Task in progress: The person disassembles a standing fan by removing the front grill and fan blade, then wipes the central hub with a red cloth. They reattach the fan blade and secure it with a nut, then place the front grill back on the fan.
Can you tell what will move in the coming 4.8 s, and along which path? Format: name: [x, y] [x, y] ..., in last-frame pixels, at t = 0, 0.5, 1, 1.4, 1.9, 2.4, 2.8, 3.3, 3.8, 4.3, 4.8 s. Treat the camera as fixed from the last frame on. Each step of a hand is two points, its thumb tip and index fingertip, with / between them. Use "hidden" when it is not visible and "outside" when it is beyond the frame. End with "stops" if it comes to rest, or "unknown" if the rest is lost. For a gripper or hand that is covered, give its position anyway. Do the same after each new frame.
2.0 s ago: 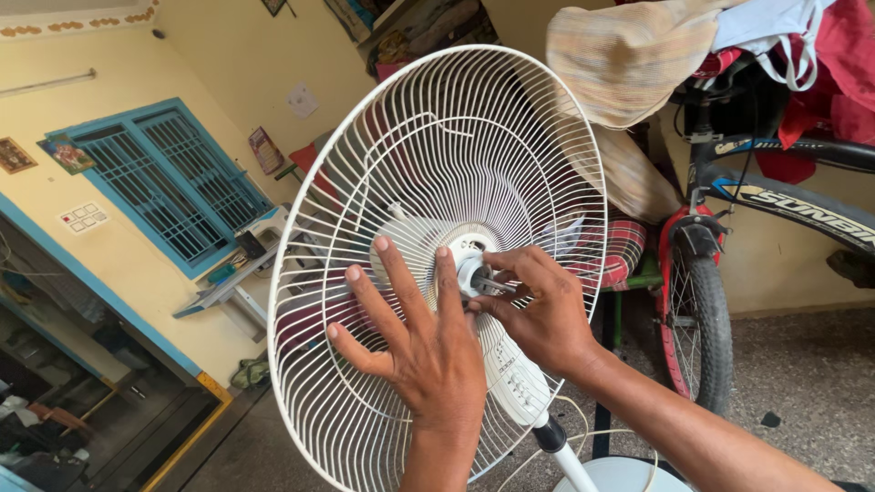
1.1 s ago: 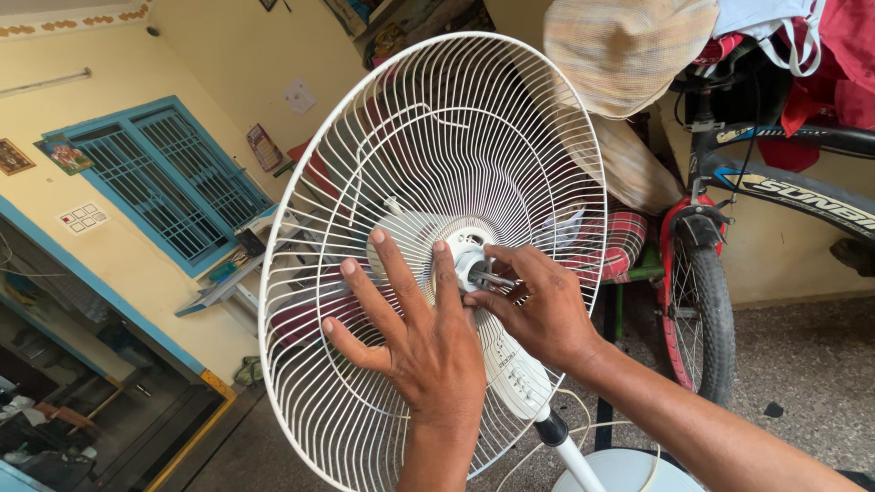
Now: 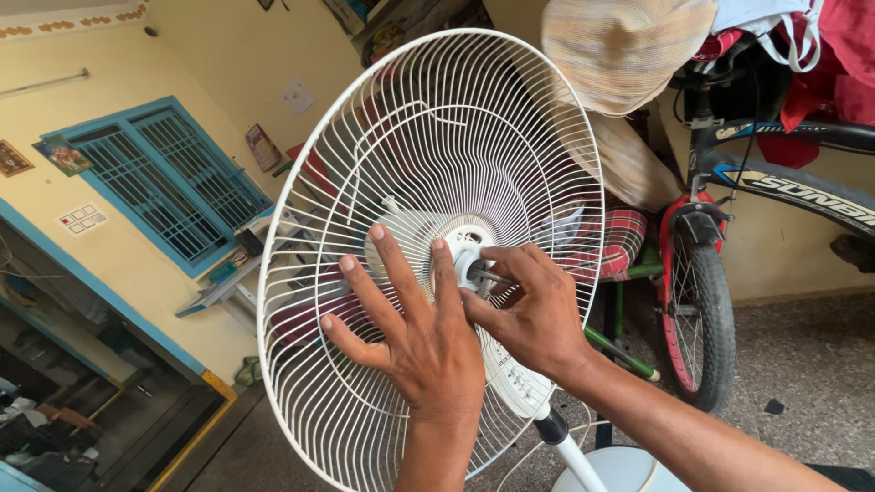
right hand: [467, 296]/[485, 253] [469, 295]/[480, 249] [467, 293]/[482, 246] [477, 296]/[464, 262] [465, 296]/[469, 259] [465, 297]/[480, 245] [471, 307]/[490, 254] [478, 302]/[513, 264] [479, 303]/[489, 246] [478, 310]/[500, 251] [476, 312]/[496, 294]

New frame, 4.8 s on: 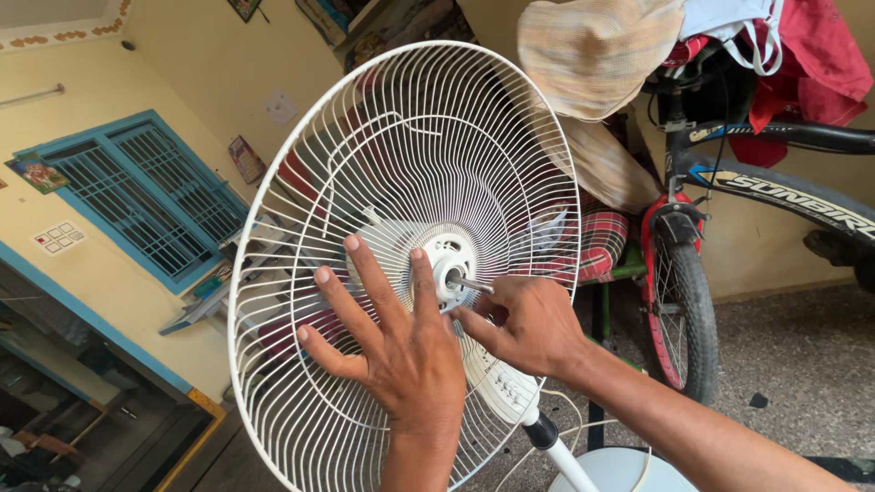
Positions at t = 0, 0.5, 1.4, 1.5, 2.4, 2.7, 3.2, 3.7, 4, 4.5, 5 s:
left hand: [435, 306]/[419, 266] [439, 312]/[419, 270] [414, 301]/[414, 261] [424, 301]/[414, 262] [425, 298]/[411, 264] [418, 303]/[411, 269] [409, 299]/[414, 278] [411, 322]/[384, 268] [412, 326]/[391, 272] [465, 366]/[442, 315] [465, 366]/[434, 321]
right hand: [458, 318]/[477, 300] [471, 312]/[467, 246] [466, 297]/[463, 248] [463, 310]/[447, 254] [443, 307]/[446, 259] [472, 304]/[432, 264] [454, 324]/[458, 263] [437, 308]/[465, 270] [431, 273]/[469, 309] [446, 315]/[459, 263] [436, 310]/[465, 273]

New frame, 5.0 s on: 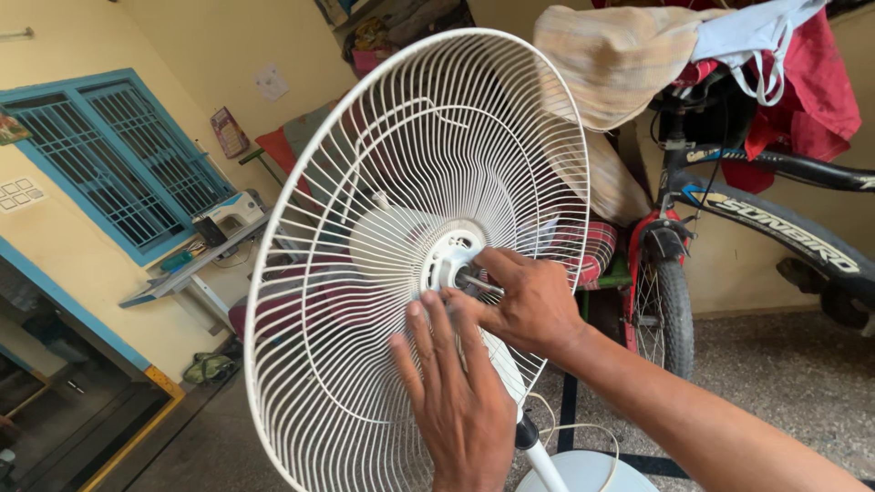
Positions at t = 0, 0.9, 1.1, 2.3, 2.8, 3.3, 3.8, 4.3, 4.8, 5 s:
left hand: [476, 356]/[453, 308] [445, 321]/[472, 286] [458, 324]/[465, 286] [437, 316]/[469, 283] [466, 330]/[457, 305] [444, 309]/[454, 261] [465, 277]/[457, 261] [466, 273]/[450, 258] [463, 272]/[455, 249] [459, 280]/[451, 252]
right hand: [452, 298]/[481, 265] [442, 297]/[485, 265] [436, 300]/[483, 262] [460, 297]/[474, 284] [447, 299]/[455, 245] [459, 311]/[476, 260] [462, 308]/[480, 261] [451, 297]/[475, 288] [459, 302]/[486, 257] [456, 305]/[484, 260]

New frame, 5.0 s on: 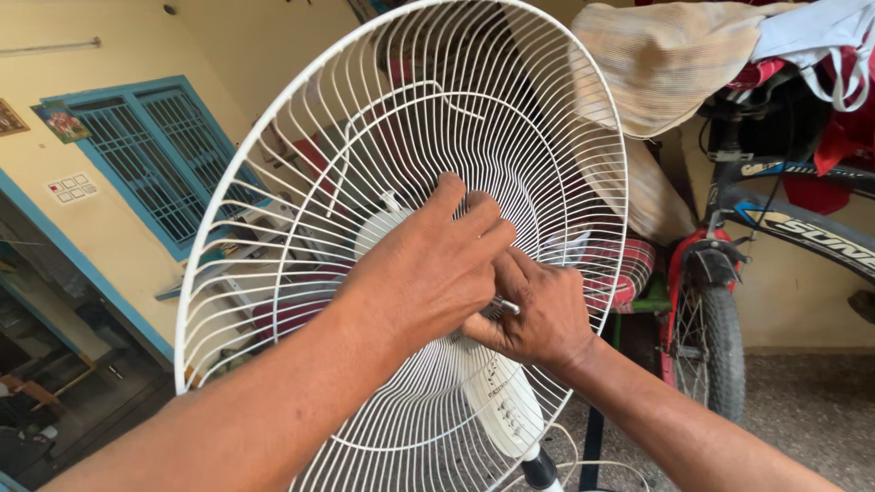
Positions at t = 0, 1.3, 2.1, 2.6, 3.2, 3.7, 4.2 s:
white wire rear fan grill: [429, 262] [427, 279] [411, 272] [415, 271] [414, 280] [410, 279] [406, 284]
left hand: [452, 293]/[444, 259] [457, 295]/[454, 281] [423, 305]/[443, 250] [436, 277]/[435, 268] [424, 297]/[433, 276] [425, 265]/[441, 253] [419, 291]/[420, 283]
right hand: [450, 321]/[488, 269] [463, 325]/[493, 282] [458, 292]/[483, 262] [441, 294]/[495, 293] [454, 325]/[495, 264] [471, 314]/[498, 288] [460, 320]/[481, 296]

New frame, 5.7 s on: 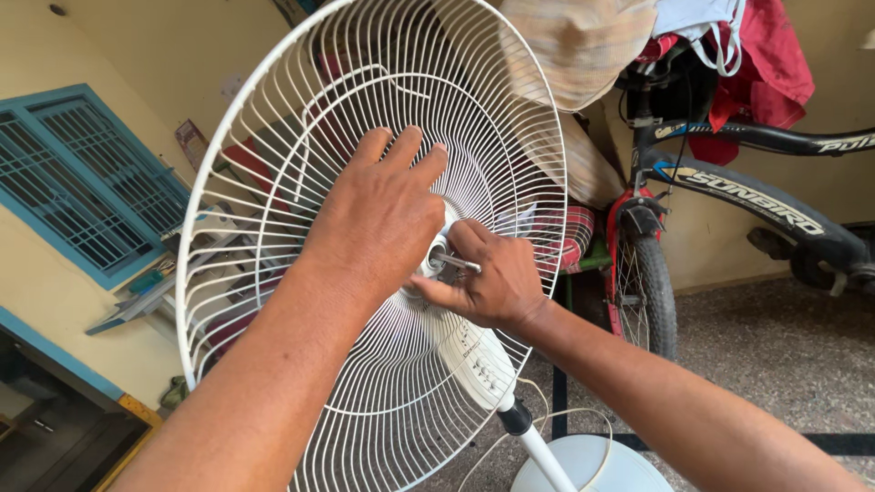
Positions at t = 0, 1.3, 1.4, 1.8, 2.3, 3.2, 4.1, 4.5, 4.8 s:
white plastic lock nut: [436, 256] [435, 252] [436, 250] [440, 260] hidden hidden [431, 276] [435, 277] [437, 270]
left hand: [412, 227]/[406, 227] [414, 219]/[420, 221] [422, 218]/[429, 211] [406, 262]/[421, 210] [422, 231]/[449, 174] [417, 239]/[409, 228] [414, 252]/[409, 258] [420, 250]/[415, 251] [414, 241]/[416, 252]
right hand: [414, 288]/[458, 263] [399, 276]/[450, 257] [405, 274]/[456, 259] [415, 280]/[456, 244] [427, 277]/[444, 231] [437, 285]/[451, 252] [426, 312]/[437, 266] [442, 310]/[439, 265] [453, 302]/[463, 284]

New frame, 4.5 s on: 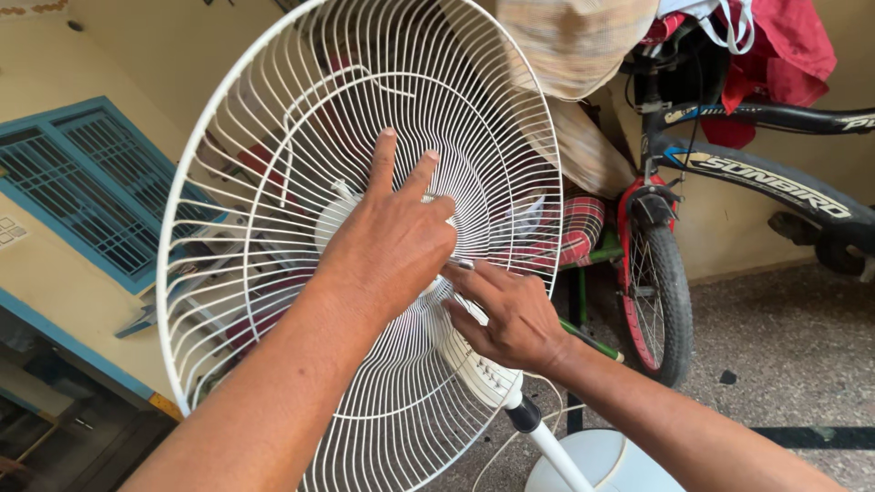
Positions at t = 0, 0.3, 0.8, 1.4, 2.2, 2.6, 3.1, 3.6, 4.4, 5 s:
white plastic lock nut: [440, 276] [442, 269] [444, 259] [437, 254] [441, 264] [437, 264] hidden hidden hidden [443, 279]
white wire rear fan grill: [387, 245] [389, 244] [397, 238] [391, 236] [402, 252] [399, 255] stops
left hand: [423, 250]/[418, 251] [417, 241]/[419, 252] [417, 243]/[423, 229] [415, 243]/[427, 229] [411, 250]/[412, 235] [409, 257]/[402, 254] [408, 260]/[403, 247] [410, 248]/[409, 233] [420, 259]/[410, 248] [408, 256]/[409, 245]
right hand: [449, 309]/[444, 264] [460, 301]/[469, 282] [462, 305]/[467, 250] [457, 280]/[456, 251] [466, 320]/[456, 244] [447, 287]/[451, 252] [448, 285]/[449, 265] [435, 293]/[446, 265] [424, 293]/[442, 258] [436, 304]/[449, 276]

